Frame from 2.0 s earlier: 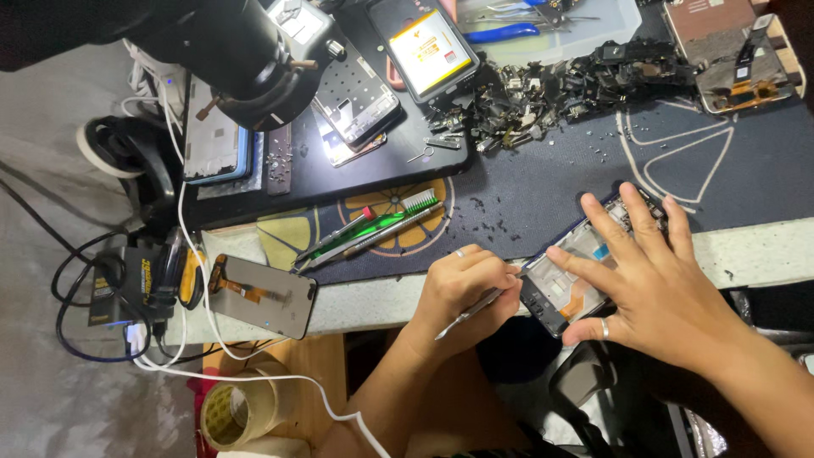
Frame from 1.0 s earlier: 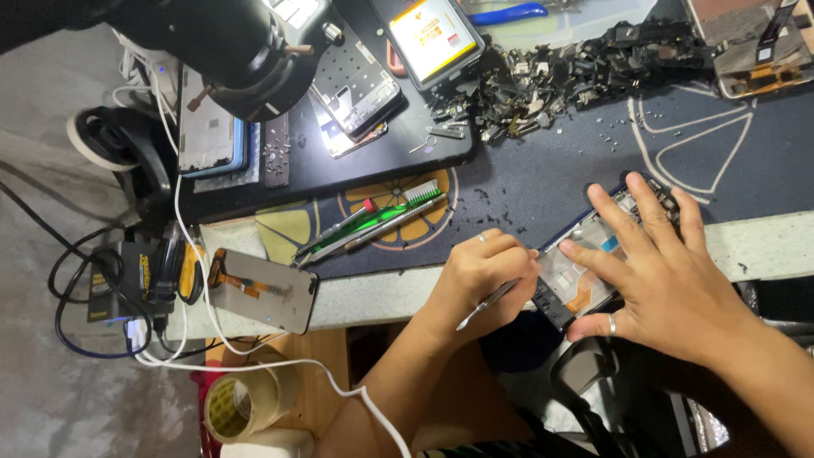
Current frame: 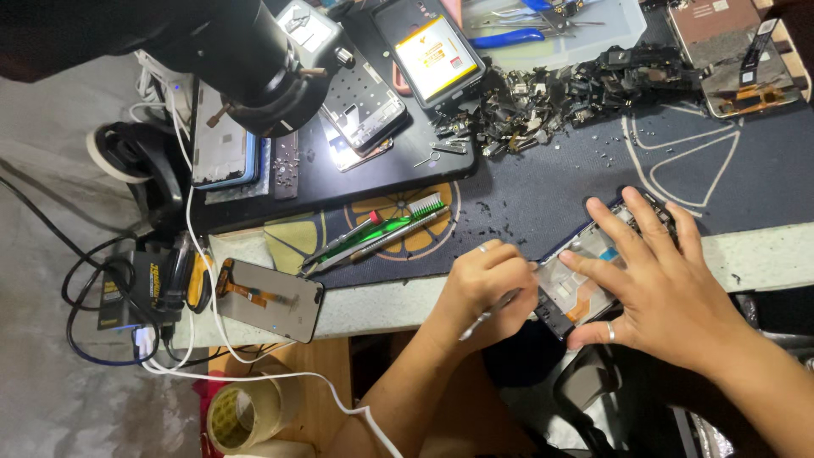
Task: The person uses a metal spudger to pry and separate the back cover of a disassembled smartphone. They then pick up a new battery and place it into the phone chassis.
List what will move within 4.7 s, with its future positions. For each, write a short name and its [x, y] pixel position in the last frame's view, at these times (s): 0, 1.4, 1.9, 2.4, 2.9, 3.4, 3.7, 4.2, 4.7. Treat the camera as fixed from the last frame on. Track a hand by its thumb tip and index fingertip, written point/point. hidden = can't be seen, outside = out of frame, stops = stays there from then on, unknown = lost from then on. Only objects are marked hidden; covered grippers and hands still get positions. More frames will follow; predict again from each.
opened smartphone chassis: [603, 265] [598, 271] [603, 270] [596, 265] [587, 267] [602, 268] [608, 266] [610, 268] [600, 265]
right hand: [571, 348]/[568, 253] [567, 351]/[564, 256] [568, 352]/[565, 256] [571, 346]/[566, 251] [566, 335]/[565, 257] [556, 273]/[539, 253] [570, 265]/[557, 262] [567, 263]/[555, 261] [555, 248]/[563, 232]

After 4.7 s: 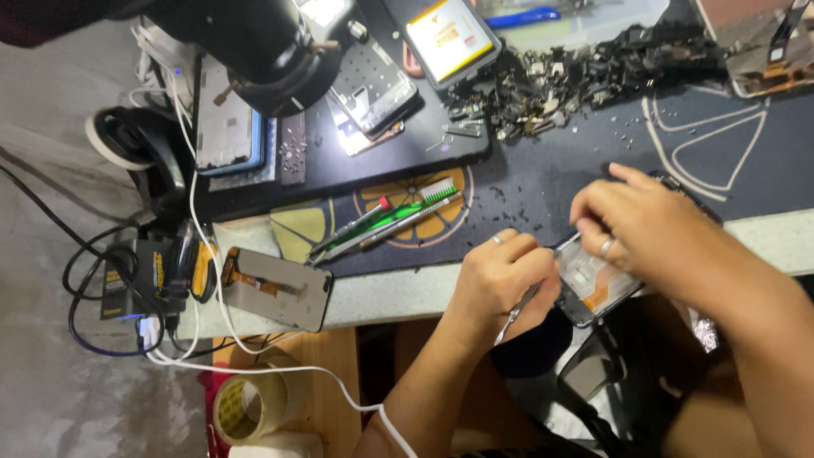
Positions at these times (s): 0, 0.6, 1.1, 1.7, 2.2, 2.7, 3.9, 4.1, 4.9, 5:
metal spudger: [524, 300] [525, 299] [522, 293] [513, 284] [522, 281] [536, 275] [524, 287] [541, 279] [545, 276] [545, 270]
left hand: [553, 279]/[541, 280] [556, 271]/[543, 275] [552, 276]/[549, 268] [552, 268]/[540, 261] [560, 262]/[549, 258] [571, 256]/[558, 254] [558, 262]/[551, 262] [567, 261]/[564, 257] [574, 261]/[566, 256] [577, 252]/[565, 250]
right hand: [576, 233]/[585, 218] [533, 226]/[545, 218] [617, 233]/[624, 212] [620, 269]/[599, 235] [625, 270]/[600, 236] stops

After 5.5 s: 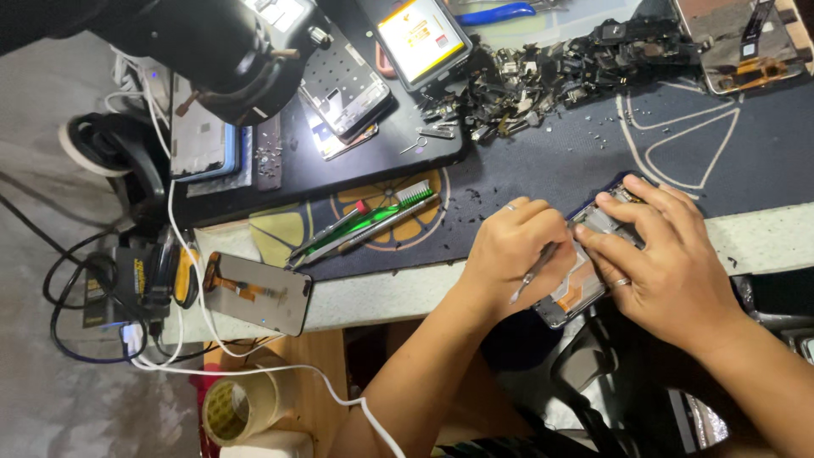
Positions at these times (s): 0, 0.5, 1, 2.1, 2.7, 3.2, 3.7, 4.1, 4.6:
opened smartphone chassis: [593, 251] [594, 251] [587, 258] [571, 259] [571, 266] stops
metal spudger: [541, 262] [525, 267] [508, 258] [490, 274] [496, 296] [503, 289] [504, 290] [494, 273] [502, 290]
left hand: [564, 242]/[553, 242] [554, 247]/[543, 247] [539, 224]/[530, 228] [528, 260]/[513, 253] [529, 277]/[520, 271] [537, 265]/[526, 264] [540, 263]/[530, 261] [535, 241]/[519, 241] [545, 263]/[528, 263]
right hand: [594, 254]/[580, 232] [600, 257]/[578, 232] [591, 262]/[574, 225] [556, 266]/[572, 222] [560, 276]/[559, 240] [563, 277]/[560, 240] [562, 276]/[561, 239] [563, 279]/[557, 230] [564, 274]/[603, 192]

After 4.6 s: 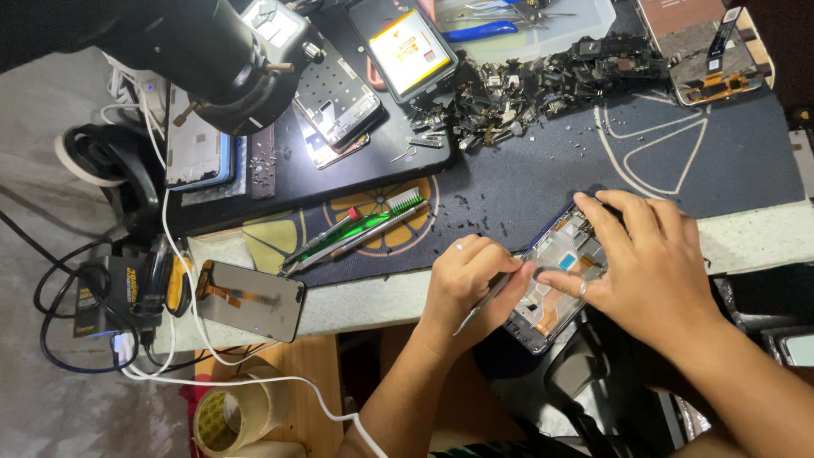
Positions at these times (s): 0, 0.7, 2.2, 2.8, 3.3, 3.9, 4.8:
opened smartphone chassis: [560, 272] [563, 270] [549, 253] [549, 253] [549, 253] [637, 181] [530, 175]
metal spudger: [490, 295] [535, 273] [425, 311] [431, 255] [373, 292] [415, 282] [470, 270]
left hand: [530, 268]/[513, 269] [561, 238]/[548, 241] [458, 278]/[449, 266] [442, 221]/[443, 212] [395, 237]/[390, 221] [455, 243]/[474, 199] [456, 248]/[457, 211]
right hand: [549, 279]/[583, 201] [557, 278]/[570, 208] [545, 251]/[579, 191] [476, 451]/[448, 439] [555, 320]/[507, 228] [646, 235]/[674, 142] [539, 229]/[567, 135]

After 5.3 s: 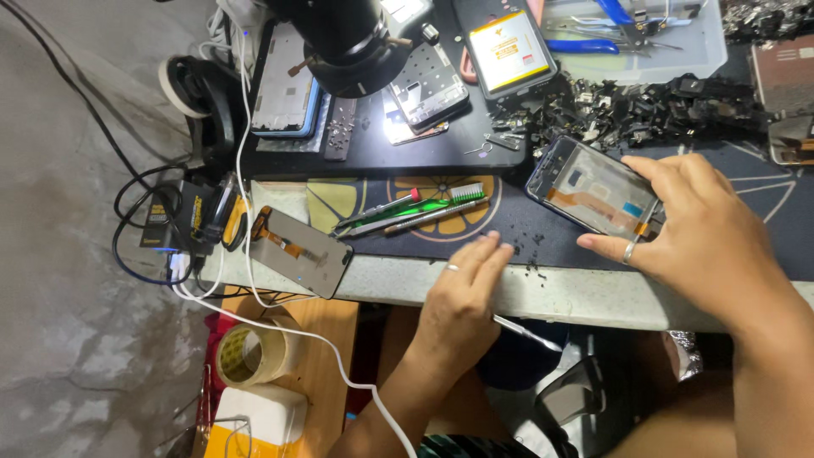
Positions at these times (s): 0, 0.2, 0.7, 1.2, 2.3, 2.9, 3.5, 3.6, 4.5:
opened smartphone chassis: [602, 195] [600, 197] [600, 194] [599, 195] [614, 196] stops
metal spudger: [509, 324] [512, 285] [491, 334] [481, 331] [433, 324] [541, 343] [564, 351] [553, 311] [588, 379]
left hand: [484, 277]/[505, 239] [487, 259]/[504, 219] [480, 284]/[483, 254] [451, 292]/[460, 252] [418, 286]/[416, 257] [523, 298]/[536, 251] [540, 296]/[566, 265] [534, 271]/[553, 234] [564, 339]/[577, 292]
right hand: [588, 251]/[640, 163] [585, 251]/[638, 162] [588, 253]/[637, 161] [590, 254]/[637, 166] [603, 254]/[653, 164] stops

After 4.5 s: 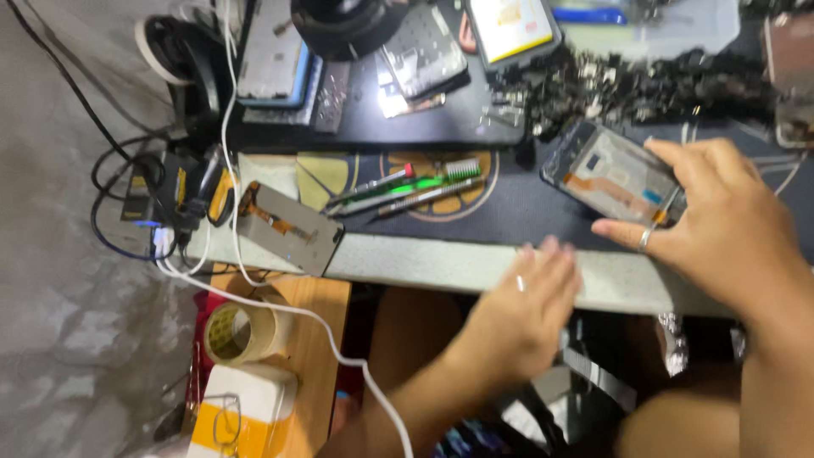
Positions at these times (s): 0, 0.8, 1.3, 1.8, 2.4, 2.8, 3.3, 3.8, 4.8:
opened smartphone chassis: [617, 178] [605, 182] [605, 176] [605, 188] [609, 186] [608, 189] [613, 179] [601, 194] [623, 86]
metal spudger: [580, 363] [573, 420] [573, 352] [567, 378] [560, 409] [555, 415] [513, 303] [476, 207] [449, 226]
left hand: [557, 322]/[572, 275] [578, 357]/[587, 324] [554, 327]/[565, 292] [567, 369]/[572, 348] [557, 358]/[585, 351] [569, 364]/[590, 329] [553, 315]/[568, 293] [479, 210]/[481, 193] [552, 174]/[534, 161]
right hand: [603, 235]/[658, 146] [595, 238]/[648, 144] [593, 238]/[648, 149] [590, 243]/[647, 153] [594, 242]/[653, 150] [597, 243]/[653, 153] [600, 237]/[663, 148] [585, 250]/[644, 153] [620, 154]/[676, 74]

